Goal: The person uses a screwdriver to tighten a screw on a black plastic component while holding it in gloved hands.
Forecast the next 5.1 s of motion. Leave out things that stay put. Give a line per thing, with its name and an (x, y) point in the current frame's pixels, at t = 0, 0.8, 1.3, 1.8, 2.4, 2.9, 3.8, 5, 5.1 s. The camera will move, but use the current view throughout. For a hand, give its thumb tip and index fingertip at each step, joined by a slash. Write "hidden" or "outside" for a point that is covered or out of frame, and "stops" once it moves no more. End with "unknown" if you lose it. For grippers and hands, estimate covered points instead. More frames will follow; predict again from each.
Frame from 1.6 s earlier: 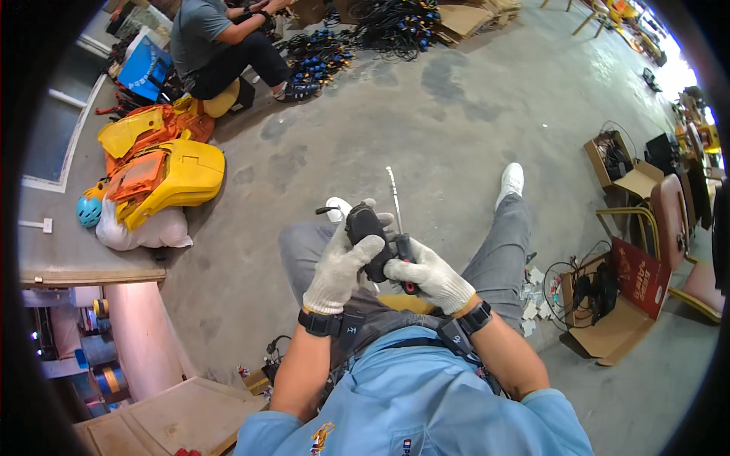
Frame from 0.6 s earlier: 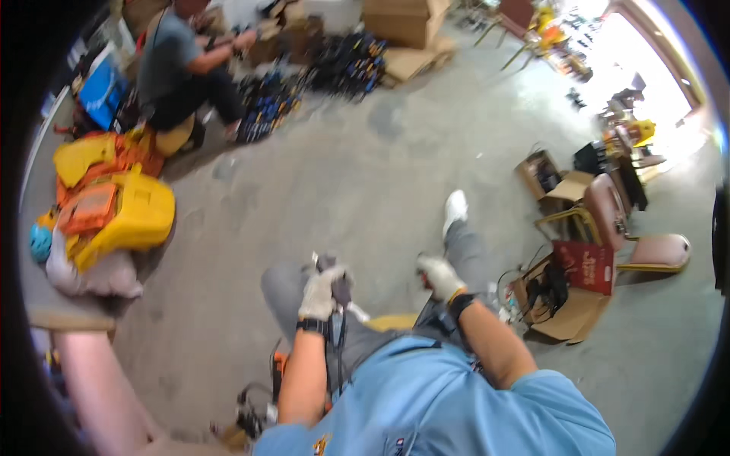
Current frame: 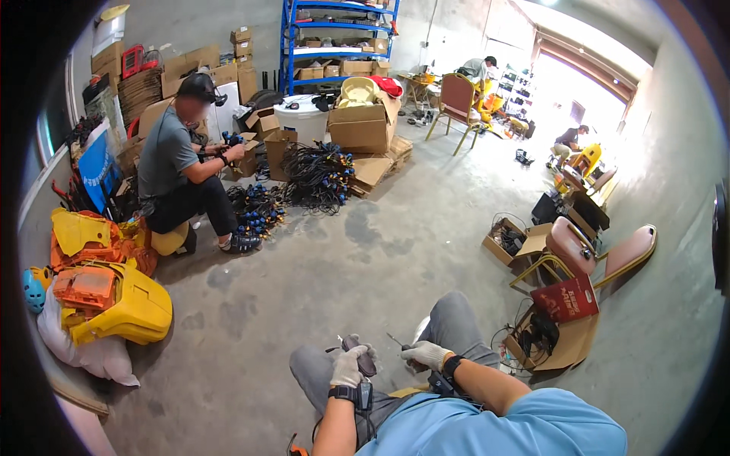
black plastic component with metal bracket and short cable: (360, 358) (350, 369) (339, 377) (342, 373) (352, 370) (361, 364) (360, 368) (350, 369) (350, 362)
screwdriver with black and red handle: (406, 348) (391, 351) (392, 350) (384, 352) (379, 353) (380, 359) (377, 366) (376, 356) (379, 350)
left hand: (363, 348)/(355, 337) (351, 357)/(342, 350) (342, 364)/(332, 357) (346, 359)/(335, 353) (356, 357)/(345, 349) (364, 351)/(355, 344) (359, 350)/(355, 345) (353, 353)/(348, 349) (352, 349)/(345, 340)
right hand: (400, 356)/(406, 361) (390, 358)/(393, 364) (391, 353)/(389, 358) (385, 351)/(384, 359) (383, 359)/(376, 359) (384, 362)/(381, 364) (378, 366)/(380, 371) (383, 356)/(376, 358) (388, 353)/(380, 354)

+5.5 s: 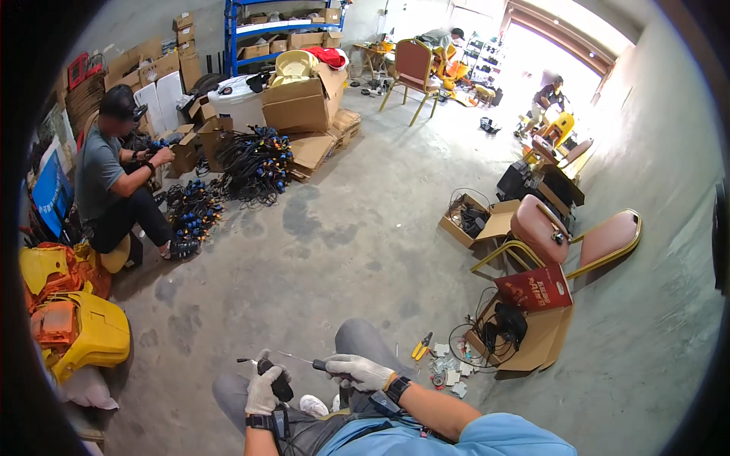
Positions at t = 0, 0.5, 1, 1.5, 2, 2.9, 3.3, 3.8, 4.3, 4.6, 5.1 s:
screwdriver with black and red handle: (317, 364) (324, 367) (326, 369) (325, 368) (328, 367) (324, 353) (322, 358) (319, 354) (325, 349) stops
left hand: (278, 370)/(269, 354) (279, 363)/(286, 362) (286, 373)/(278, 357) (288, 376)/(280, 355) (292, 379)/(282, 355) (289, 379)/(269, 352) (292, 384)/(274, 358) (291, 373)/(274, 355) (265, 356)/(282, 359) (257, 358)/(275, 351) (261, 358)/(279, 352)
right hand: (329, 366)/(320, 365) (339, 375)/(328, 368) (344, 371)/(333, 369) (343, 369)/(334, 367) (346, 359)/(337, 368) (342, 365)/(333, 351) (339, 349)/(339, 353) (340, 345)/(339, 350) (347, 337)/(347, 346) (340, 340)/(336, 332) (344, 336)/(337, 331)

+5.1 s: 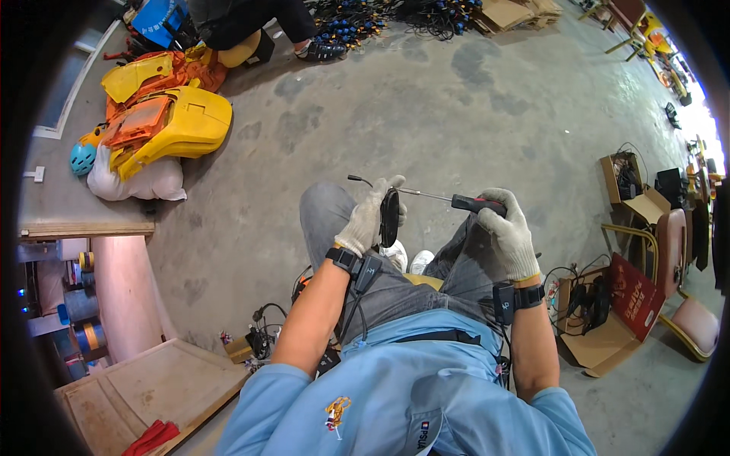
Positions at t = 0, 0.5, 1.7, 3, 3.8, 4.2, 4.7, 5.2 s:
screwdriver with black and red handle: (456, 201) (456, 203) (458, 207) (460, 207) (463, 205) (477, 190) (452, 182) (430, 182)
left hand: (379, 179)/(401, 182) (382, 181)/(400, 183) (388, 184)/(404, 189) (387, 185)/(403, 191) (388, 184)/(404, 190) (387, 183)/(405, 189) (395, 189)/(407, 193) (405, 197)/(412, 199)
right hand: (490, 201)/(483, 192) (490, 199)/(483, 194) (488, 208)/(482, 203) (490, 207)/(484, 203) (494, 212)/(490, 200) (500, 214)/(496, 201) (436, 189)/(438, 194) (416, 196)/(420, 207)

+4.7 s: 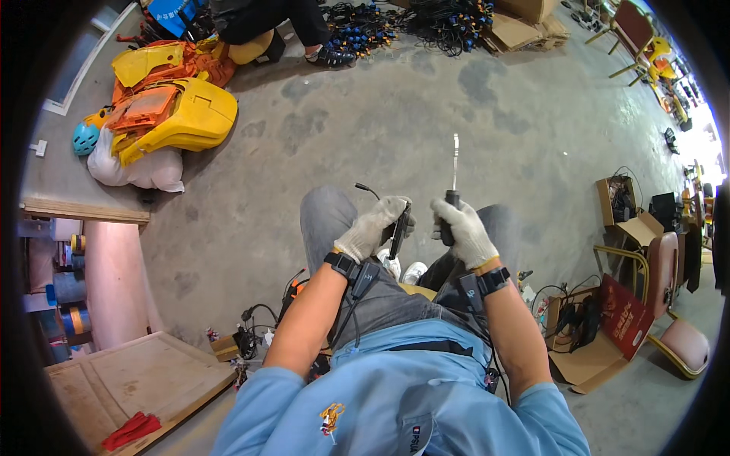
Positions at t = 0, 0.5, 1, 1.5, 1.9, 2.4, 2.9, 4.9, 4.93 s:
black plastic component with metal bracket and short cable: (399, 230) (401, 234) (396, 227) (396, 225) (391, 223) (362, 201) (362, 198) (388, 223) (389, 223)
screwdriver with black and red handle: (453, 196) (431, 195) (440, 197) (458, 208) (467, 205) (473, 202) (462, 205) (450, 223) (450, 224)
left hand: (397, 200)/(407, 204) (405, 208)/(412, 210) (398, 197)/(406, 205) (388, 194)/(402, 201) (383, 197)/(398, 201) (347, 184)/(365, 172) (343, 171)/(365, 164) (374, 196)/(397, 195) (375, 196)/(398, 196)
right hand: (437, 202)/(438, 207) (417, 208)/(419, 218) (424, 211)/(427, 217) (441, 217)/(443, 219) (450, 212)/(450, 214) (460, 205)/(459, 210) (466, 213)/(459, 204) (477, 228)/(467, 220) (476, 229)/(466, 222)

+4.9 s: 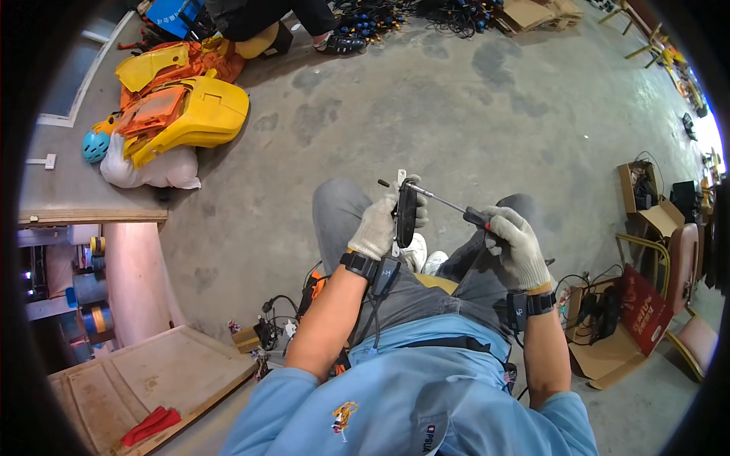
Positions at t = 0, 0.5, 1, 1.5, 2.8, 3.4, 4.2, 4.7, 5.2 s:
screwdriver with black and red handle: (469, 213) (472, 220) (475, 222) (479, 225) (482, 218) stops
left hand: (391, 185)/(415, 184) (396, 185)/(420, 186) (401, 187)/(421, 188) (406, 192)/(422, 190) (409, 192)/(422, 193) stops
right hand: (495, 219)/(485, 211) (500, 225)/(488, 217) (503, 226)/(490, 219) (508, 223)/(497, 226) (513, 218)/(506, 215) (517, 215)/(507, 210) (520, 212)/(509, 214) (521, 213)/(514, 204) (523, 212)/(514, 204)

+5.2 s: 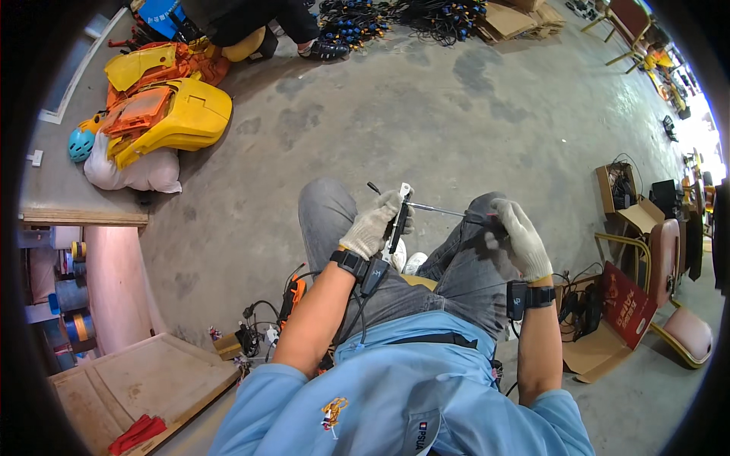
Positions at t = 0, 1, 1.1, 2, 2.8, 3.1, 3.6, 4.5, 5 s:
screwdriver with black and red handle: (468, 215) (466, 213) (467, 213) (469, 215) (471, 211) (484, 189) (445, 197) (415, 207) (415, 205)
right hand: (504, 210)/(496, 203) (495, 216)/(488, 209) (495, 212)/(489, 204) (494, 217)/(488, 213) (499, 217)/(497, 204) (512, 206)/(502, 203) (427, 207)/(429, 205) (411, 216)/(416, 205) (413, 216)/(418, 202)

